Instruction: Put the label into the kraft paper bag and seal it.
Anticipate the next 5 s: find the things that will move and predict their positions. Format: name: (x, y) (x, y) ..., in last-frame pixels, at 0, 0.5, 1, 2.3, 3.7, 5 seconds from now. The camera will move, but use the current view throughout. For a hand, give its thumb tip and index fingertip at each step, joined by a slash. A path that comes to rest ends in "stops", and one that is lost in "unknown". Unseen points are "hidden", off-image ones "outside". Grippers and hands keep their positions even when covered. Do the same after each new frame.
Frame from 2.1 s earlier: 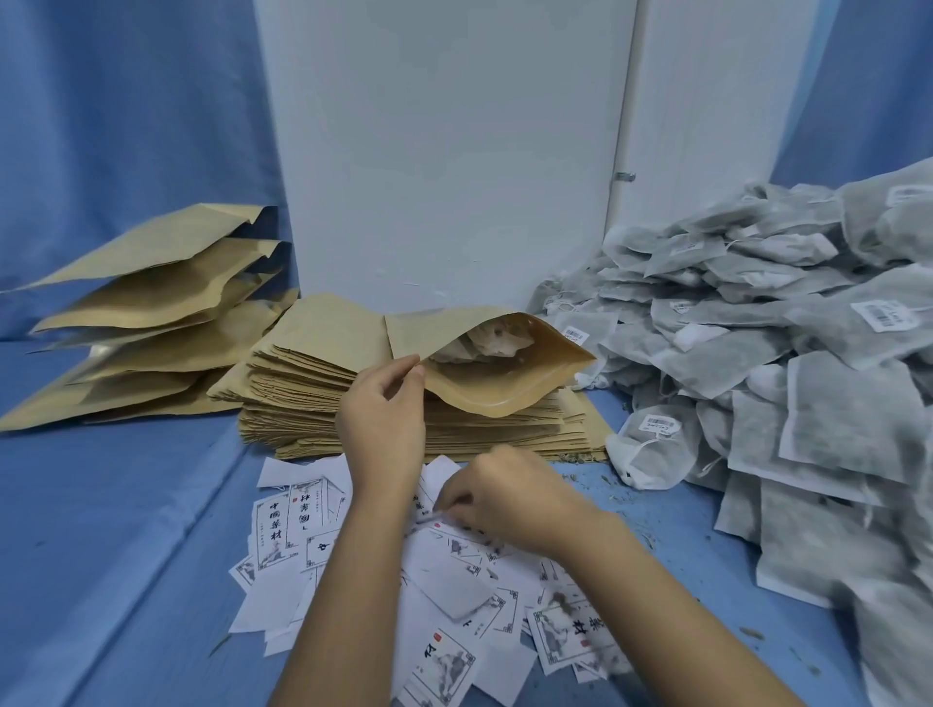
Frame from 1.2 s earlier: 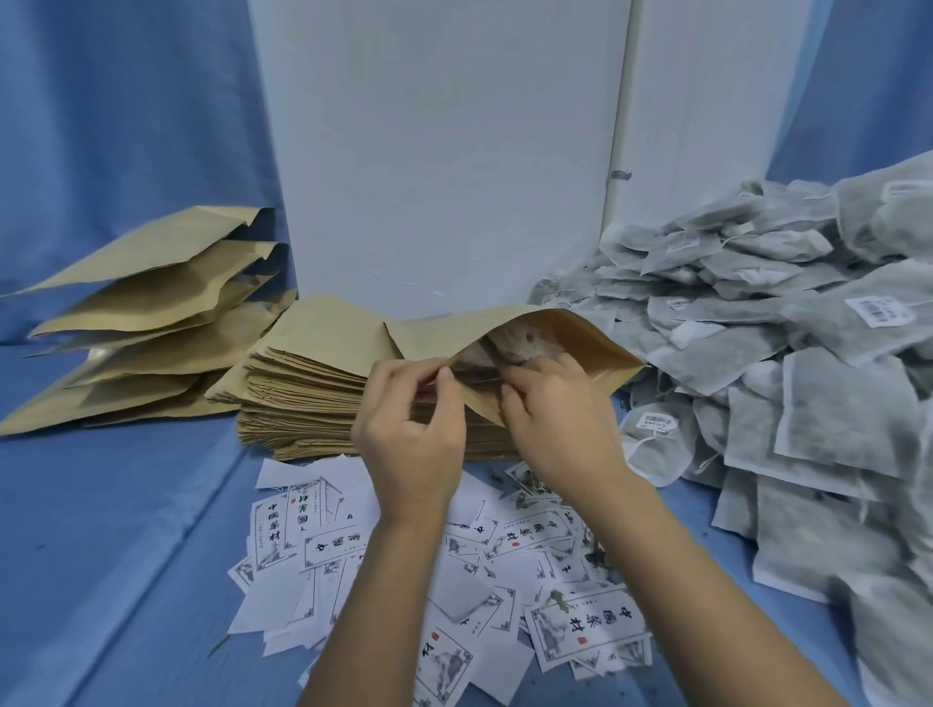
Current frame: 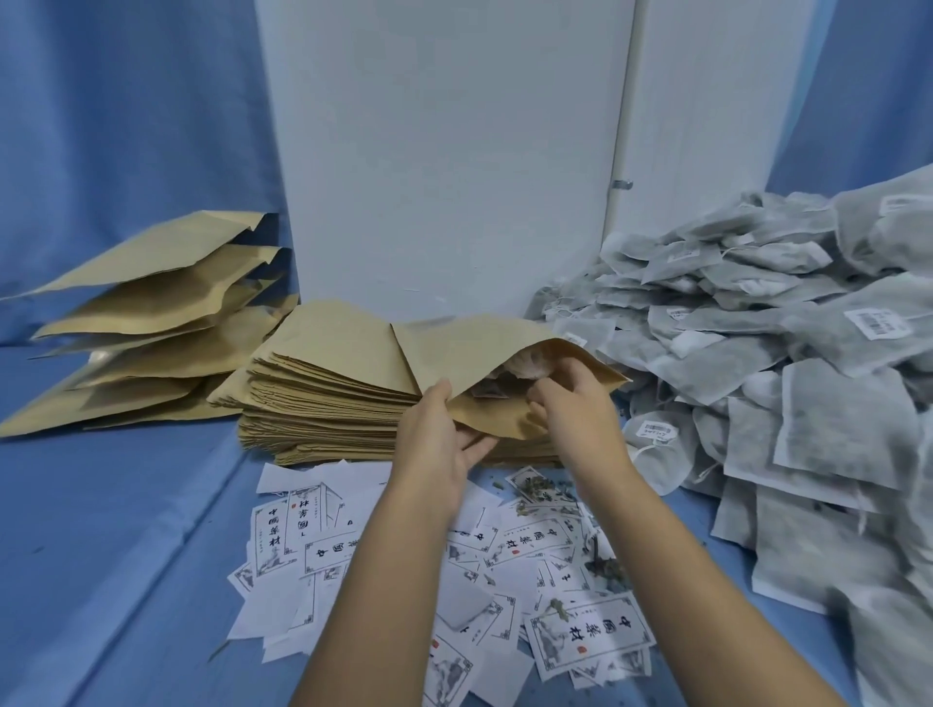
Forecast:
kraft paper bag: (493, 364) (490, 359) (495, 364) (498, 373) (475, 369) (421, 363)
left hand: (449, 379)/(466, 380) (464, 383)/(481, 376) (463, 371)/(484, 375) (471, 404)/(466, 414) (479, 397)/(482, 412) (468, 403)/(460, 418)
right hand: (534, 386)/(534, 360) (504, 370)/(490, 371) (496, 403)/(473, 456) (499, 396)/(510, 415) (508, 397)/(513, 420) (491, 414)/(512, 426)

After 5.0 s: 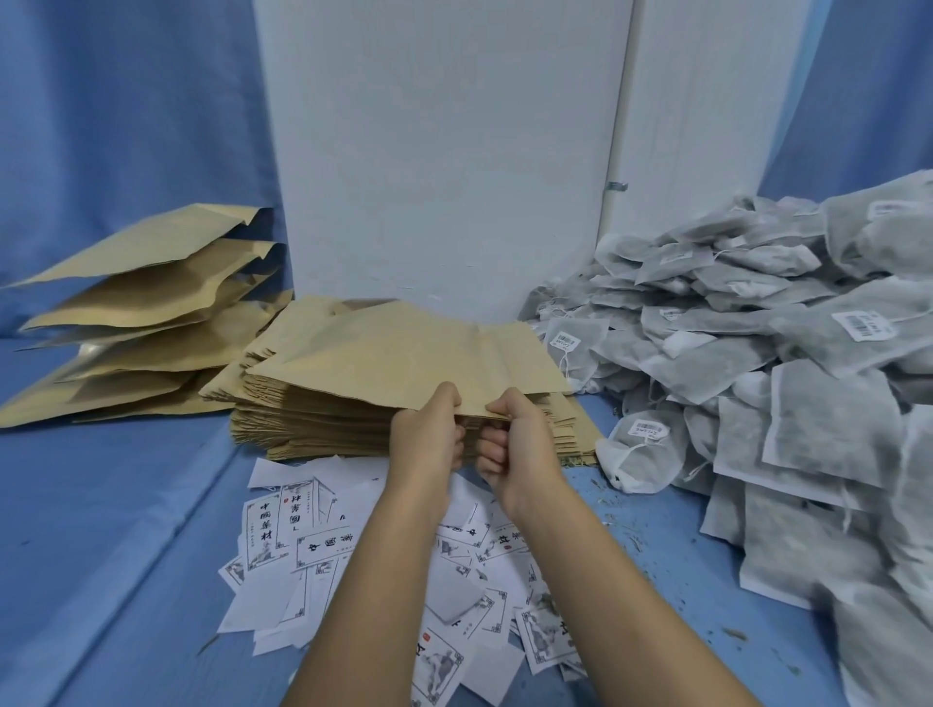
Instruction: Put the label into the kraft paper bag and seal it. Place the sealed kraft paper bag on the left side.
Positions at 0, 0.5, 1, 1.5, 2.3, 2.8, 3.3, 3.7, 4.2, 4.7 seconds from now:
kraft paper bag: (415, 359) (412, 357) (438, 362) (464, 366) (449, 365) (393, 354) (96, 146) (31, 170) (19, 172) outside
left hand: (462, 399)/(454, 414) (436, 389)/(437, 412) (457, 395)/(461, 414) (453, 399)/(451, 415) (344, 382)/(364, 389) (392, 386)/(384, 370) (232, 242)/(225, 226) (135, 234)/(138, 233) (131, 237)/(141, 244) (81, 276)/(61, 267)
right hand: (484, 410)/(505, 423) (473, 401)/(489, 415) (502, 399)/(502, 418) (504, 398)/(516, 409) (495, 397)/(502, 407) (471, 402)/(468, 397) (284, 248)/(292, 243) (196, 229)/(197, 239) (188, 249)/(197, 235) (210, 258)/(228, 251)

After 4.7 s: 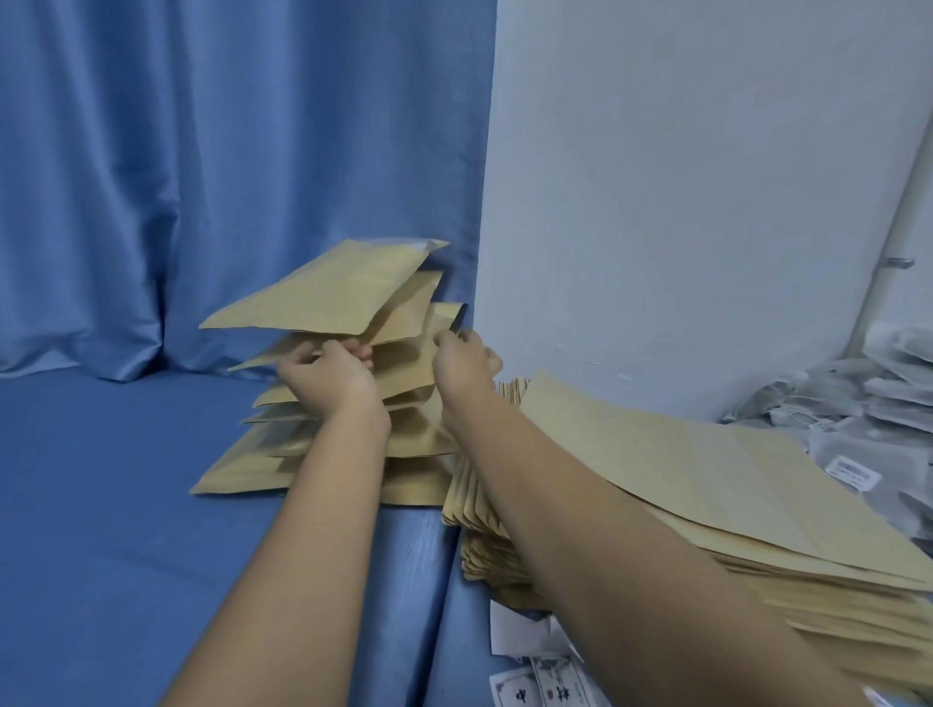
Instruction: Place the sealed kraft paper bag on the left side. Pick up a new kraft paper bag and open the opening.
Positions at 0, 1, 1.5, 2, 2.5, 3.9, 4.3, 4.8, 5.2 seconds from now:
kraft paper bag: (714, 481) (714, 481) (710, 482) (711, 510) (788, 387) (801, 534) (824, 545) (814, 547) (822, 550)
left hand: (328, 353)/(308, 341) (536, 437)/(567, 420) (621, 553)/(652, 538) (615, 505)/(638, 491) (810, 570)/(899, 489) (857, 595)/(893, 521) (874, 603)/(893, 516) (858, 612)/(857, 522) (873, 623)/(881, 526)
right hand: (445, 338)/(453, 327) (601, 472)/(617, 441) (740, 523)/(713, 502) (854, 606)/(774, 524) (868, 604)/(852, 554) (856, 617)/(877, 623) (876, 652)/outside (873, 670)/outside (875, 663)/outside

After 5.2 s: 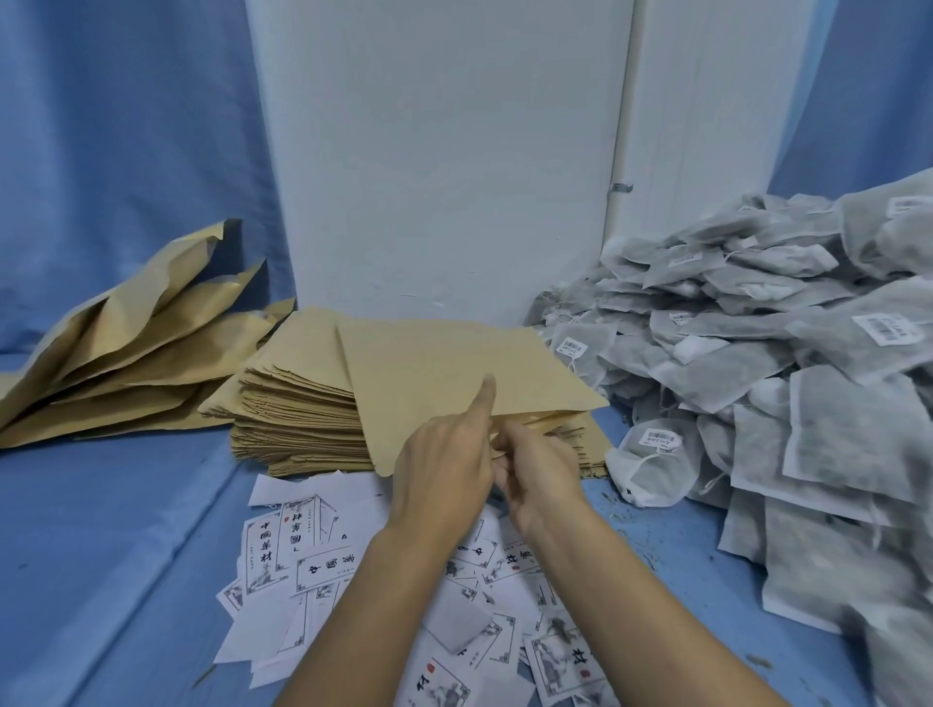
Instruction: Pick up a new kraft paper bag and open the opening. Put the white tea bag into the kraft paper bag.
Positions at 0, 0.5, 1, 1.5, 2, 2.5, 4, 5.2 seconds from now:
kraft paper bag: (458, 379) (473, 379) (478, 382) (500, 360) (452, 338) (437, 368) (481, 379) (562, 362)
left hand: (479, 417)/(489, 356) (479, 434)/(498, 414) (446, 457)/(474, 416) (408, 407)/(416, 376) (419, 423)/(434, 384) (407, 419)/(419, 395) (463, 397)/(451, 348) (496, 361)/(496, 327)
right hand: (492, 445)/(512, 437) (495, 439)/(526, 434) (514, 414)/(500, 409) (486, 399)/(484, 390) (524, 419)/(475, 359) (528, 410)/(518, 355) (550, 377)/(540, 367) (629, 458)/(647, 426)

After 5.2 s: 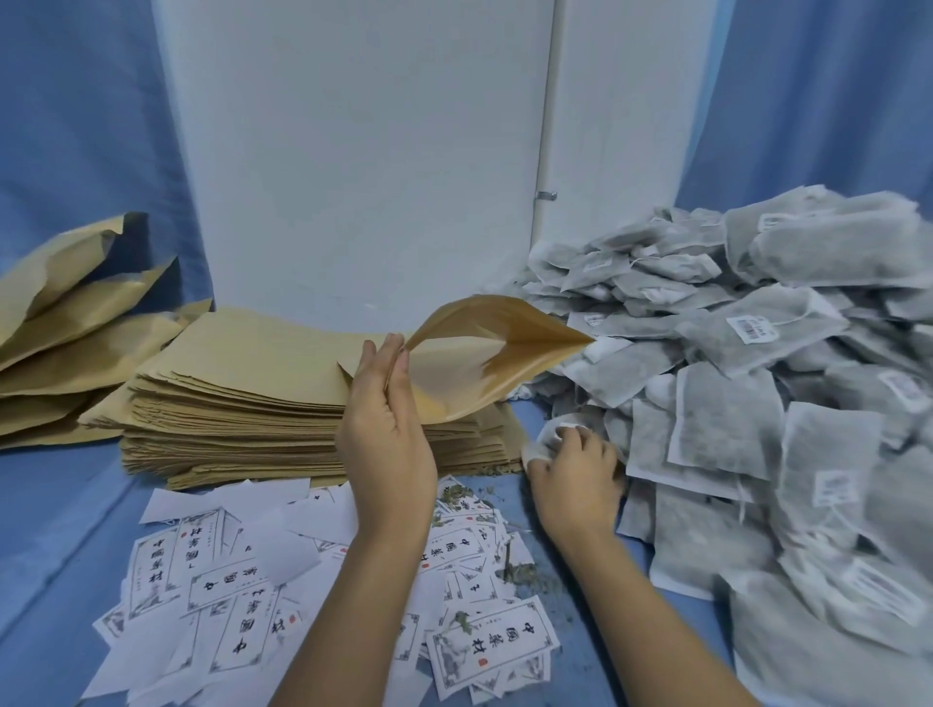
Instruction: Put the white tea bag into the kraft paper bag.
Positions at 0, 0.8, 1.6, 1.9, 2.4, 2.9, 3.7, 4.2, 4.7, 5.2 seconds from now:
kraft paper bag: (466, 361) (458, 353) (436, 345) (405, 328) (355, 347) (348, 355) (381, 360) (403, 363) (405, 371) (402, 371)
bunch of white tea bags: (567, 442) (570, 386) (536, 404) (512, 374) (456, 408) (455, 397) (467, 383) (437, 378) (422, 373) (416, 372)
left hand: (400, 361)/(402, 328) (373, 353)/(381, 333) (343, 349)/(353, 330) (305, 342)/(315, 320) (325, 358)/(314, 330) (361, 377)/(351, 348) (431, 382)/(417, 351) (409, 372)/(395, 350) (370, 365)/(360, 343) (362, 363)/(353, 344)
right hand: (543, 453)/(561, 422) (570, 399)/(563, 377) (541, 436)/(525, 393) (524, 376)/(539, 354) (506, 361)/(482, 358) (500, 367)/(483, 376) (462, 356)/(492, 360) (475, 373)/(457, 405) (534, 444)/(521, 445) (528, 455)/(551, 461)

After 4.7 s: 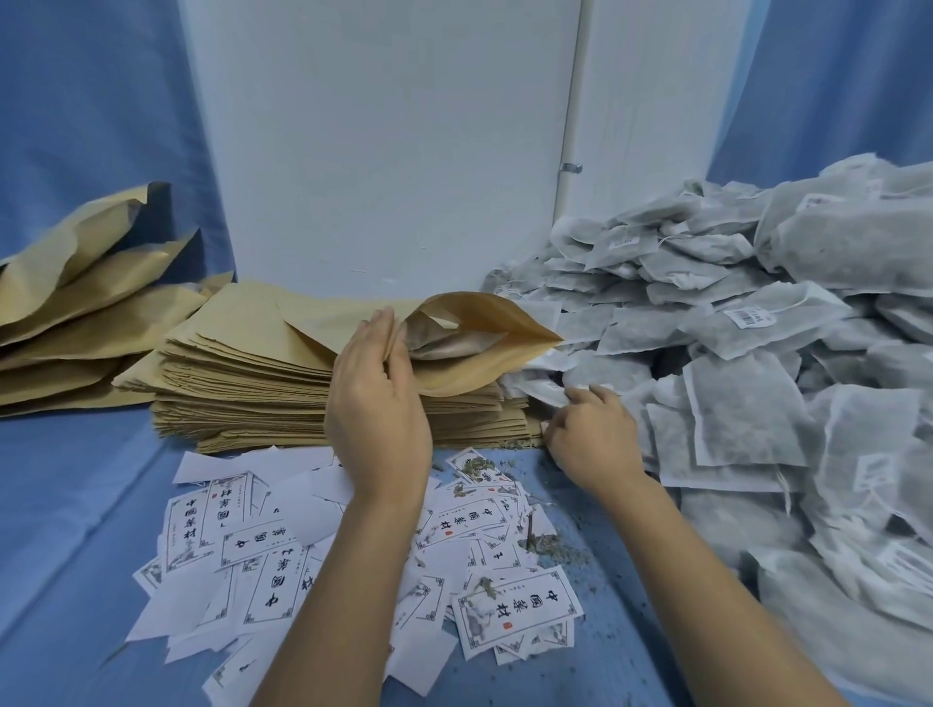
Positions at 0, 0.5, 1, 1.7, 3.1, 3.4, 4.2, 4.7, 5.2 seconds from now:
kraft paper bag: (430, 340) (427, 340) (427, 339) (428, 340) (411, 329) (407, 331) (450, 330) (450, 331) (438, 334)
bunch of white tea bags: (557, 408) (563, 414) (556, 412) (518, 426) (508, 407) (515, 385) hidden hidden (459, 330)
left hand: (396, 333)/(386, 311) (388, 330)/(378, 312) (376, 326)/(369, 308) (374, 326)/(374, 310) (410, 350)/(400, 327) (418, 355)/(407, 334) (440, 348)/(434, 330) (441, 355)/(433, 342) (426, 334)/(414, 315)
right hand: (556, 419)/(542, 421) (550, 431)/(572, 437) (570, 429)/(585, 441) (523, 409)/(561, 399) (516, 381)/(494, 367) (511, 350)/(501, 354) (460, 321)/(457, 316) (449, 340)/(442, 347) (545, 379)/(543, 410)

